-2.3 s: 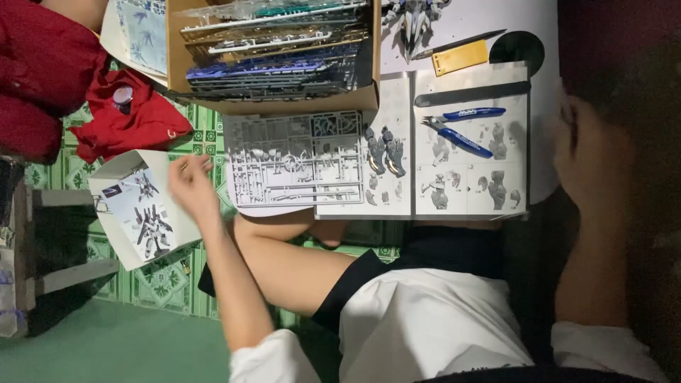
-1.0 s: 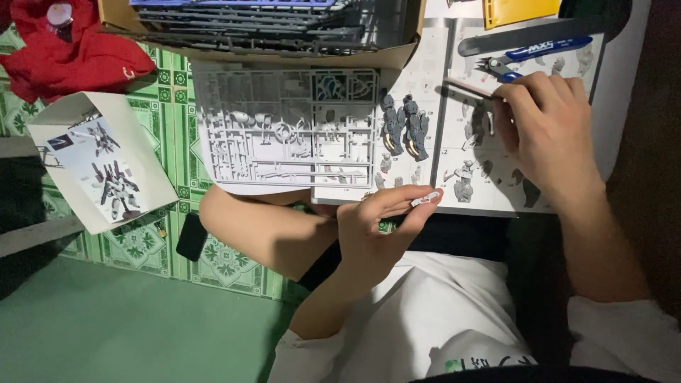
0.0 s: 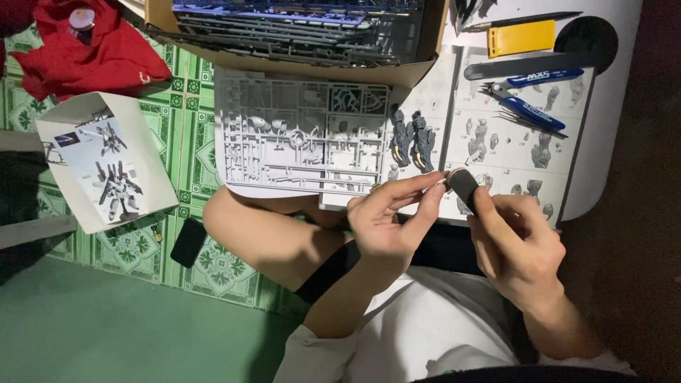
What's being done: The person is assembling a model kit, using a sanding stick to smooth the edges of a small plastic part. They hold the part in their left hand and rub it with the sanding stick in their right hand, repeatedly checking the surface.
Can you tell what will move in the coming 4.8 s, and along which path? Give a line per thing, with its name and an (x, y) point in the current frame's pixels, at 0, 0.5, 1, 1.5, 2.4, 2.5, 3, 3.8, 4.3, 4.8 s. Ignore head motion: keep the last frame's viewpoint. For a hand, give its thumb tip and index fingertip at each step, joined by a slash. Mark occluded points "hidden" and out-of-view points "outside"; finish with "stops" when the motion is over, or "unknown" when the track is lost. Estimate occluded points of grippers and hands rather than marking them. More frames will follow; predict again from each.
small white plastic model part: (443, 182) (453, 185) (468, 184) (477, 196) (474, 196) (477, 198) (474, 203) (475, 203) (487, 211) (495, 220)
short black sanding stick with pink edge: (471, 198) (474, 194) (521, 197) (513, 214) (514, 219) (512, 216) (517, 221) (523, 224) (550, 221) (550, 183)
left hand: (440, 191)/(437, 177) (448, 192)/(444, 180) (471, 193)/(466, 181) (470, 200)/(472, 188) (472, 199)/(472, 190) (474, 205)/(474, 193) (465, 207)/(468, 196) (470, 211)/(471, 196) (486, 214)/(485, 208) (488, 221)/(491, 215)
right hand: (480, 210)/(480, 193) (478, 209)/(483, 190) (525, 213)/(531, 187) (500, 217)/(501, 202) (520, 227)/(525, 200) (520, 226)/(521, 200) (505, 222)/(493, 206) (500, 220)/(495, 205) (527, 237)/(554, 179) (525, 194)/(516, 151)

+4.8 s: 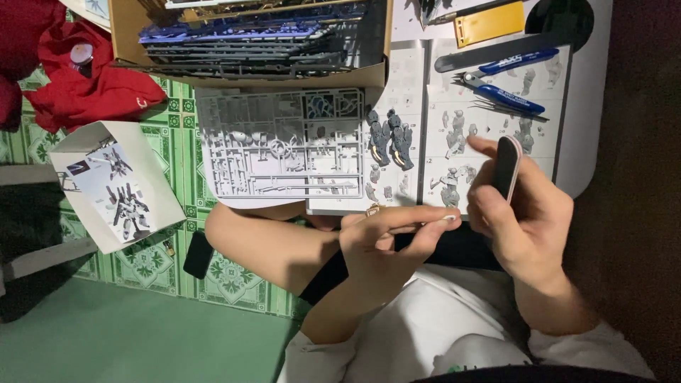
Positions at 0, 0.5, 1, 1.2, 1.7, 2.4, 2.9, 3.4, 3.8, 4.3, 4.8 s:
small white plastic model part: (448, 218) (446, 215) (444, 214) (444, 212) (440, 213) (439, 207) (436, 206) (439, 220) (443, 231) (441, 252) (448, 255)
short black sanding stick with pink edge: (505, 176) (500, 229) (501, 231) (504, 232) (497, 229) (495, 223) (494, 221) (496, 225) (477, 280) (520, 292) (519, 285)
left hand: (443, 220)/(443, 214) (437, 222)/(437, 208) (443, 227)/(359, 213) (439, 214)/(436, 208) (434, 216)/(425, 207) (432, 212)/(433, 199) (432, 213)/(432, 200) (432, 219)/(435, 215) (453, 268)/(431, 231) (437, 315)/(433, 255) (429, 292)/(439, 254)
right hand: (482, 189)/(475, 145) (480, 227)/(477, 213) (479, 227)/(473, 212) (481, 228)/(476, 214) (475, 222)/(468, 210) (473, 215)/(464, 204) (470, 215)/(460, 202) (486, 242)/(495, 189) (449, 256)/(454, 232) (476, 261)/(475, 245) (469, 260)/(474, 239)

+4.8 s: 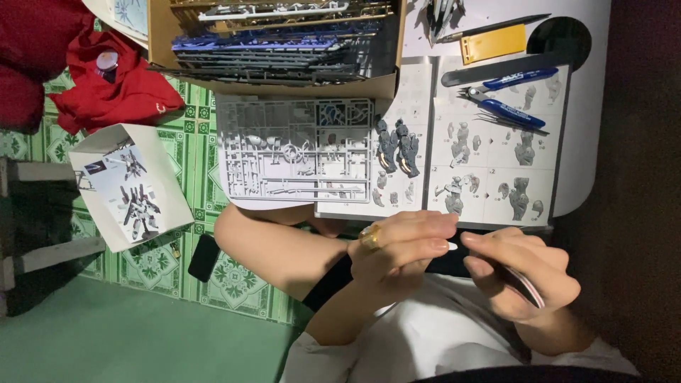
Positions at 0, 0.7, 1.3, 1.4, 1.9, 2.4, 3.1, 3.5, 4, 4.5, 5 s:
small white plastic model part: (451, 246) (453, 234) (449, 224) (453, 226) (450, 225) (445, 219) (443, 209) (441, 207) (441, 209) (444, 208) (438, 201)
short black sanding stick with pink edge: (518, 283) (506, 231) (505, 240) (508, 239) (501, 229) (481, 233) (481, 230) (472, 224) (465, 220) (470, 211) (466, 216)
left hand: (433, 280)/(443, 245) (444, 232)/(446, 229) (443, 232)/(439, 220) (450, 234)/(444, 223) (443, 232)/(441, 223) (438, 229)/(433, 213) (441, 217)/(430, 211) (440, 218)/(423, 212) (438, 218)/(434, 210) (437, 213)/(436, 207) (436, 208)/(432, 201)
right hand: (471, 258)/(476, 239) (490, 250)/(529, 186) (476, 238)/(473, 215) (474, 235)/(471, 223) (477, 217)/(461, 220) (463, 237)/(488, 202) (468, 230)/(481, 198) (460, 228)/(473, 191) (455, 224)/(463, 189) (462, 213)/(474, 178) (454, 221)/(464, 184)

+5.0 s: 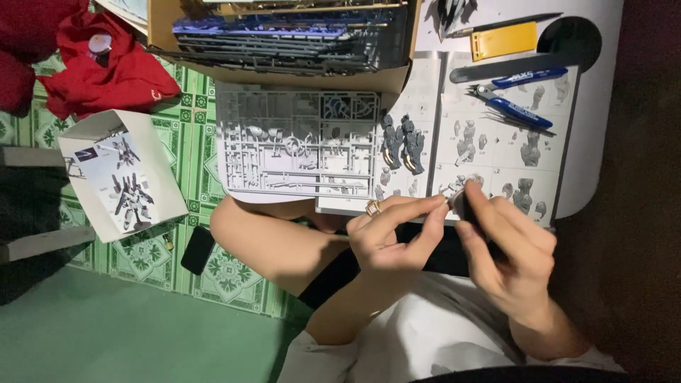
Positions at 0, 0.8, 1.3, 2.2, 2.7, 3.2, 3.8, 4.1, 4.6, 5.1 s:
small white plastic model part: (446, 201) (451, 235) (456, 248) (458, 248) (461, 247) (453, 245) (459, 249) (459, 250) (457, 246) (458, 242)
short black sanding stick with pink edge: (472, 217) (521, 242) (518, 234) (533, 280) (528, 270) (502, 252) (495, 255) stops
left hand: (443, 208)/(440, 201) (449, 238)/(446, 229) (450, 251)/(451, 237) (453, 256)/(450, 239) (455, 255)/(461, 241) (455, 260)/(445, 237) (459, 261)/(452, 245) (458, 262)/(453, 247) (456, 259)/(451, 245) (450, 260)/(456, 249)
right hand: (460, 221)/(472, 185) (469, 240)/(472, 227) (464, 245)/(468, 242) (467, 253)/(475, 244) (468, 246)/(481, 242) (503, 265)/(507, 196) (488, 255)/(487, 227) (484, 253)/(483, 227) (482, 250)/(482, 224) (485, 247)/(483, 225)

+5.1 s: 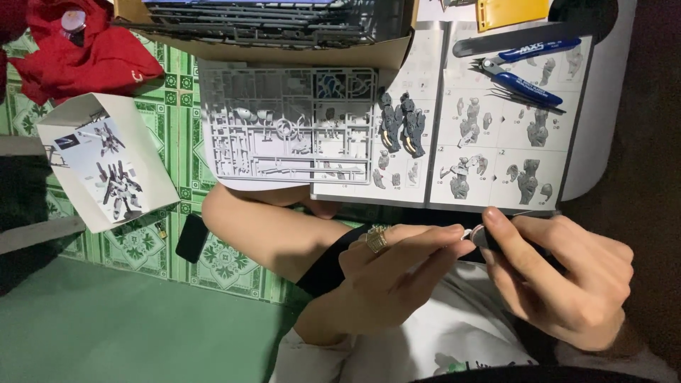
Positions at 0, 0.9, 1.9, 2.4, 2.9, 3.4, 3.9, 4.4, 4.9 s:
small white plastic model part: (466, 234) (464, 231) (462, 228) (461, 228) (461, 231) (459, 227) (455, 224) (453, 221) (448, 212)
short black sanding stick with pink edge: (502, 242) (498, 238) (499, 238) (496, 236) (494, 236) (494, 235) (493, 233) (492, 230) (484, 223)
left hand: (457, 252)/(464, 242) (459, 247)/(458, 238) (447, 252)/(461, 233) (445, 253)/(460, 231) (455, 247)/(456, 234) (453, 247)/(451, 231) (458, 237)/(447, 228) (452, 245)/(450, 225) (451, 232)/(450, 221)
right hand: (493, 237)/(492, 214) (486, 236)/(486, 209) (488, 235)/(489, 209) (484, 234)/(484, 209) (484, 235)/(481, 208) (484, 229)/(482, 208) (482, 229)/(482, 205) (483, 227)/(484, 202) (477, 222)/(478, 190)

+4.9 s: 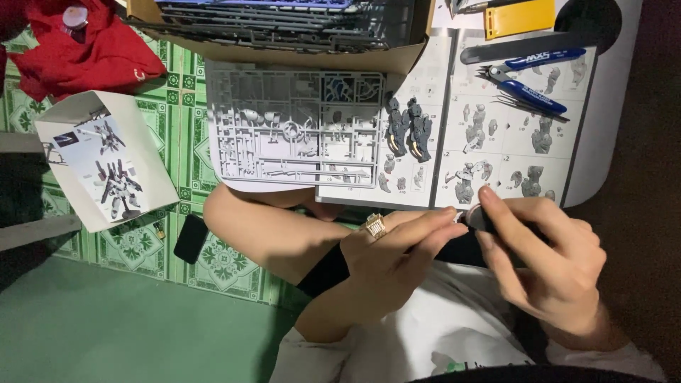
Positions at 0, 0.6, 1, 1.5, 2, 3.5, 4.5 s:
small white plastic model part: (459, 216) (456, 218) (450, 217) (453, 220) (458, 225) (463, 254) (443, 242)
short black sanding stick with pink edge: (494, 227) (492, 213) (492, 218) (488, 230) (482, 207) (514, 282) (499, 251)
left hand: (461, 235)/(461, 224) (458, 241)/(457, 222) (453, 230)/(451, 214) (457, 233)/(446, 221) (460, 236)/(453, 232) (466, 266)/(468, 250) (446, 250)/(439, 236)
right hand: (486, 226)/(488, 194) (484, 212)/(485, 176) (484, 222)/(482, 182) (479, 234)/(477, 196) (477, 209)/(471, 173) (474, 258)/(464, 257) (465, 250)/(461, 247)

